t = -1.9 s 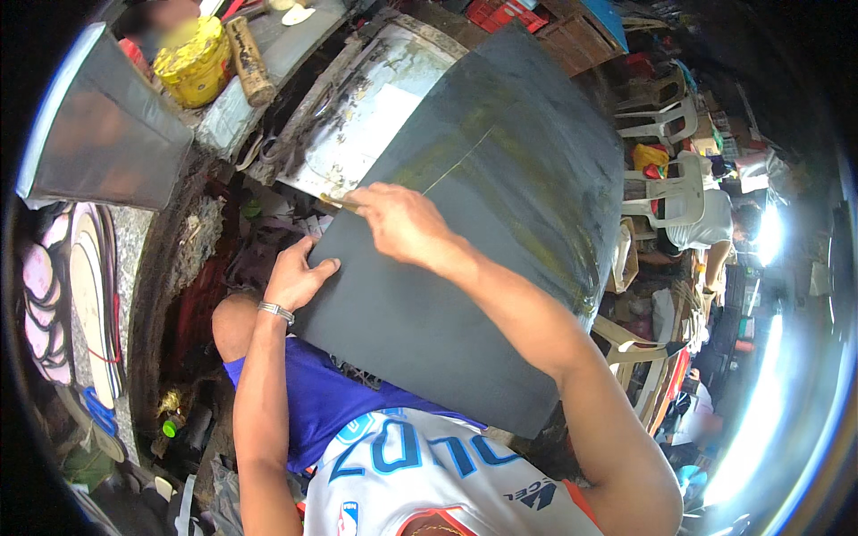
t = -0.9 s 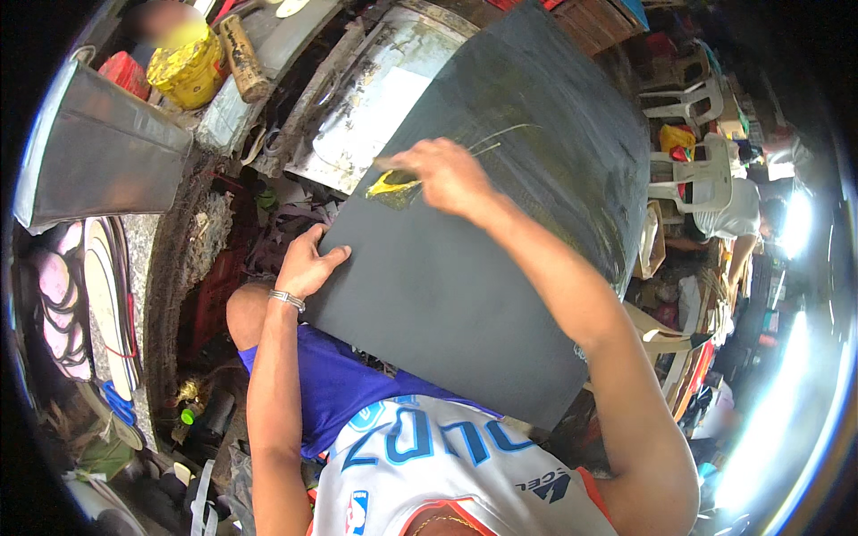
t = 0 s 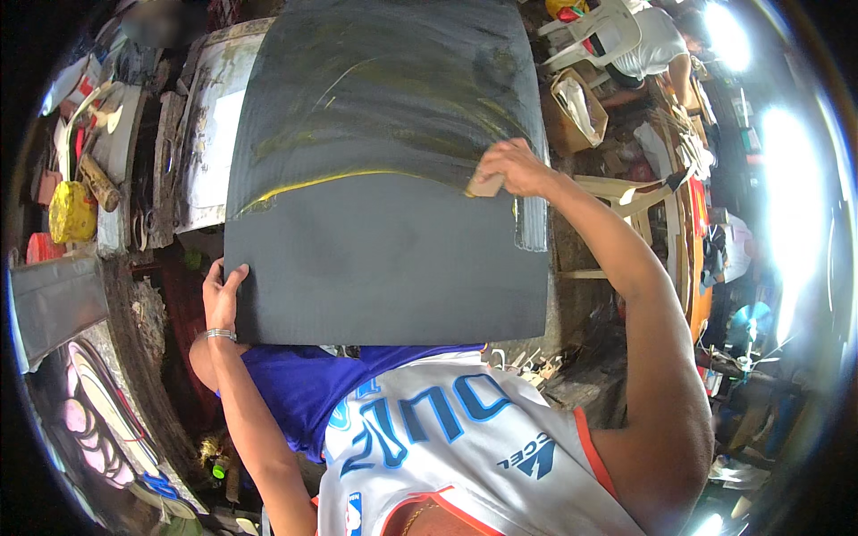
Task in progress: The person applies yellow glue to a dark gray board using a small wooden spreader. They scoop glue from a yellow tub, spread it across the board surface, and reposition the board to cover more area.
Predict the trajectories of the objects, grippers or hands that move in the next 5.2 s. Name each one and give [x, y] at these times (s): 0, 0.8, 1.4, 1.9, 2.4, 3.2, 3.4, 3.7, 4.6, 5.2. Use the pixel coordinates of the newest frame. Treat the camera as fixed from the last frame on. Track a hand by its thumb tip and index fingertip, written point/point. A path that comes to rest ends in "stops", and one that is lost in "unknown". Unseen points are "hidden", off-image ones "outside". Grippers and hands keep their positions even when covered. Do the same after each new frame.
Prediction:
large dark gray board: [389, 147] [388, 140] [391, 136] [376, 133] [401, 132] stops
small wooden spreader: [484, 184] [364, 161] [283, 220] [486, 175] [424, 191] [452, 187] [393, 163] [422, 163] [532, 73] [581, 61]
yellow glue tub: [76, 214] [76, 214] [76, 214] [76, 214] [76, 214] [74, 137] [270, 157] [417, 233] [535, 157] [608, 173]
yellow tub lid: [63, 212] [63, 212] [63, 212] [63, 212] [63, 212] [64, 135] [241, 155] [407, 234] [470, 154] [489, 156]
left hand: [244, 265]/[240, 260] [251, 268]/[246, 257] [248, 269]/[241, 253] [254, 268]/[241, 253] [109, 183]/[88, 142] [73, 160]/[66, 96] [229, 203]/[247, 100] [394, 270]/[440, 200] [454, 213]/[503, 101] [481, 229]/[510, 86]
right hand: [503, 177]/[481, 181] [363, 171]/[369, 158] [300, 207]/[289, 215] [511, 180]/[495, 172] [440, 215]/[429, 196] [462, 182]/[445, 185] [417, 164]/[378, 166] [433, 172]/[380, 167] [552, 99]/[517, 77] [596, 99]/[581, 47]

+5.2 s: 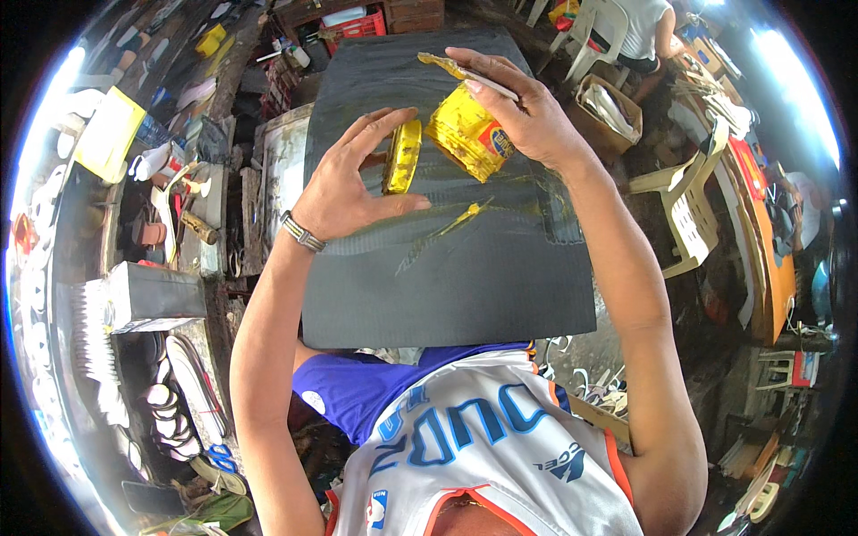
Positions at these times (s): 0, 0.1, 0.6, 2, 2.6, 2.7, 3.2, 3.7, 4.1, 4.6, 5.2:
small wooden spreader: [453, 70] [452, 68] [450, 68] [539, 120] [542, 100] [538, 95] [497, 115] [478, 134] [468, 141] [563, 166] [524, 195]
yellow glue tub: [472, 131] [471, 131] [465, 134] [523, 163] [515, 141] [507, 136] [474, 149] [461, 168] [435, 175] [167, 214] [174, 242]
yellow tub lid: [404, 157] [401, 156] [397, 147] [403, 181] [408, 99] [431, 106] [460, 144] [446, 166] [416, 176] [160, 213] [166, 238]
left hand: [427, 207]/[411, 111] [428, 207]/[411, 110] [437, 206]/[403, 103] [415, 215]/[414, 155] [446, 122]/[397, 69] [462, 131]/[418, 71] [494, 182]/[448, 98] [477, 191]/[436, 121] [448, 193]/[408, 136] [195, 213]/[171, 195] [185, 239]/[161, 225]
right hand: [475, 88]/[453, 60] [476, 86]/[454, 58] [473, 85]/[454, 58] [557, 138]/[527, 128] [550, 116]/[523, 105] [545, 112]/[517, 100] [496, 129]/[472, 121] [481, 149]/[461, 141] [463, 153]/[438, 147] [557, 173]/[555, 172] [526, 200]/[534, 197]

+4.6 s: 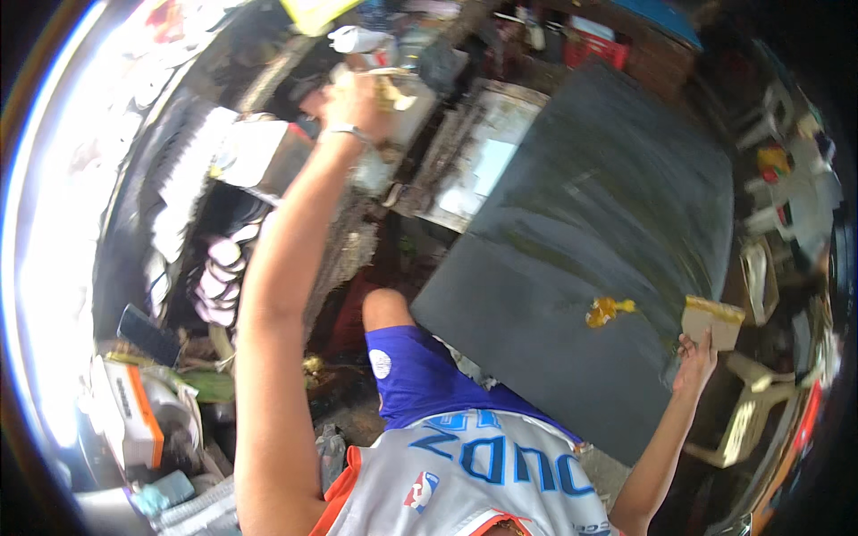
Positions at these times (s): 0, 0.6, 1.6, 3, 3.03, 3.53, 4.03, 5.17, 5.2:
large dark gray board: [597, 241] [597, 241] [599, 240] [608, 239] [609, 239] [614, 229] stops
small wooden spreader: [712, 323] [669, 322] [627, 220] [657, 305] [661, 309] [690, 285] [684, 327] [706, 267] [705, 270]
yellow glue tub: [354, 102] [335, 126] [342, 143] stops
yellow tub lid: [347, 96] [330, 118] [333, 133] stops
left hand: [385, 121]/[369, 86] [348, 131]/[332, 103] [456, 271]/[448, 271] [469, 236]/[459, 243] [467, 237]/[457, 245] [462, 242]/[448, 240] [470, 236]/[447, 235] [463, 245]/[433, 243] [462, 245]/[433, 242]
right hand: [705, 326]/[702, 321] [669, 329]/[674, 328] [598, 235]/[606, 236] [677, 306]/[656, 299] [682, 313]/[661, 304] [698, 298]/[693, 280] [700, 342]/[691, 327] [718, 274]/[713, 260] [718, 279]/[712, 265]

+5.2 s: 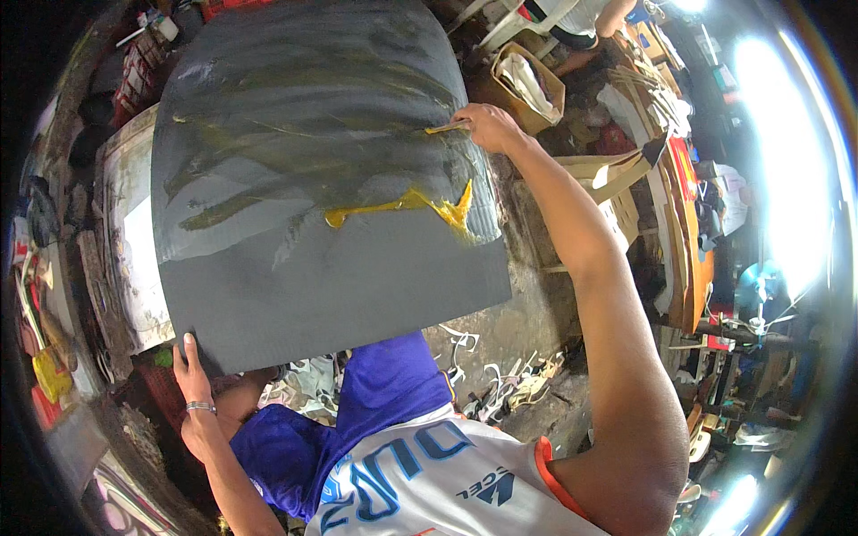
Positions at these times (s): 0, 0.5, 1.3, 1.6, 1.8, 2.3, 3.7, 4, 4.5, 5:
small wooden spreader: [446, 127] [482, 187] [515, 166] [464, 91] [456, 82] [475, 102] [450, 181] [476, 236] [488, 286] [507, 253]
left hand: [187, 335]/[176, 344] [186, 329]/[173, 337] [189, 328]/[176, 336] [189, 334]/[176, 343] [189, 337]/[178, 344] [188, 341]/[176, 349] [186, 329]/[173, 335] [186, 323]/[176, 328] [188, 320]/[182, 323] [189, 317]/[175, 319]
right hand: [469, 126]/[452, 117] [502, 192]/[489, 181] [530, 174]/[526, 158] [483, 100]/[478, 84] [472, 87]/[468, 72] [486, 104]/[487, 90] [485, 190]/[466, 176] [500, 243]/[484, 229] [506, 297]/[497, 283] [521, 273]/[523, 252]

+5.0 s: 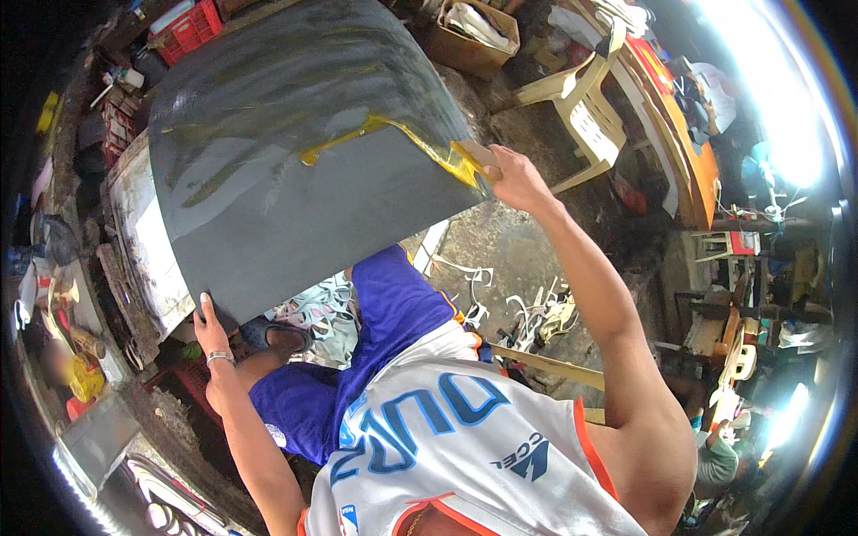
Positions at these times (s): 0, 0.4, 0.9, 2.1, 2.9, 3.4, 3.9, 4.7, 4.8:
large dark gray board: [306, 131] [302, 133] [307, 114] [294, 114] [250, 139] [233, 148] stops
small wooden spreader: [475, 158] [458, 203] [481, 121] [443, 101] [234, 153] [170, 212] [199, 120] [189, 142] [189, 149]
left hand: [204, 293]/[195, 307] [205, 291]/[209, 299] [214, 271]/[214, 286] [222, 273]/[221, 290] [244, 280]/[240, 277] [249, 281]/[239, 272] stops
right hand: [493, 173]/[492, 155] [466, 219]/[469, 203] [489, 138]/[491, 122] [441, 111]/[449, 102] [239, 163]/[244, 147] [177, 216]/[177, 199] [201, 125]/[202, 114] [198, 137]/[193, 132] [198, 144]/[193, 142]

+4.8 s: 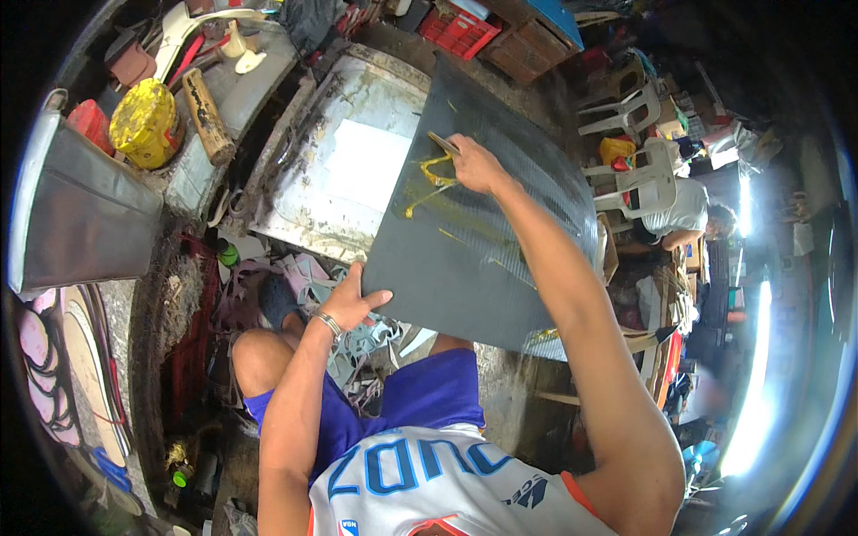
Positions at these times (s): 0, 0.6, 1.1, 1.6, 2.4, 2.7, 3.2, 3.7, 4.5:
large dark gray board: [489, 208] [501, 219] [509, 231] [504, 231] [494, 222] [494, 224] [499, 219] [497, 230] [503, 238]
small wooden spreader: [444, 145] [495, 254] [558, 317] [529, 288] [381, 191] [407, 187] [347, 239] [396, 253] [538, 336]
left hand: [390, 294]/[371, 273] [384, 291]/[365, 266] [381, 290]/[365, 271] [370, 299]/[364, 277] [379, 301]/[377, 271] [378, 299]/[374, 271] [374, 299]/[371, 273] [370, 297]/[363, 272] [363, 296]/[355, 273]
right hand: [457, 155]/[449, 145] [515, 252]/[500, 249] [565, 329]/[561, 317] [527, 293]/[530, 282] [390, 214]/[394, 196] [418, 208]/[416, 190] [376, 253]/[366, 236] [430, 253]/[413, 247] [545, 348]/[544, 336]

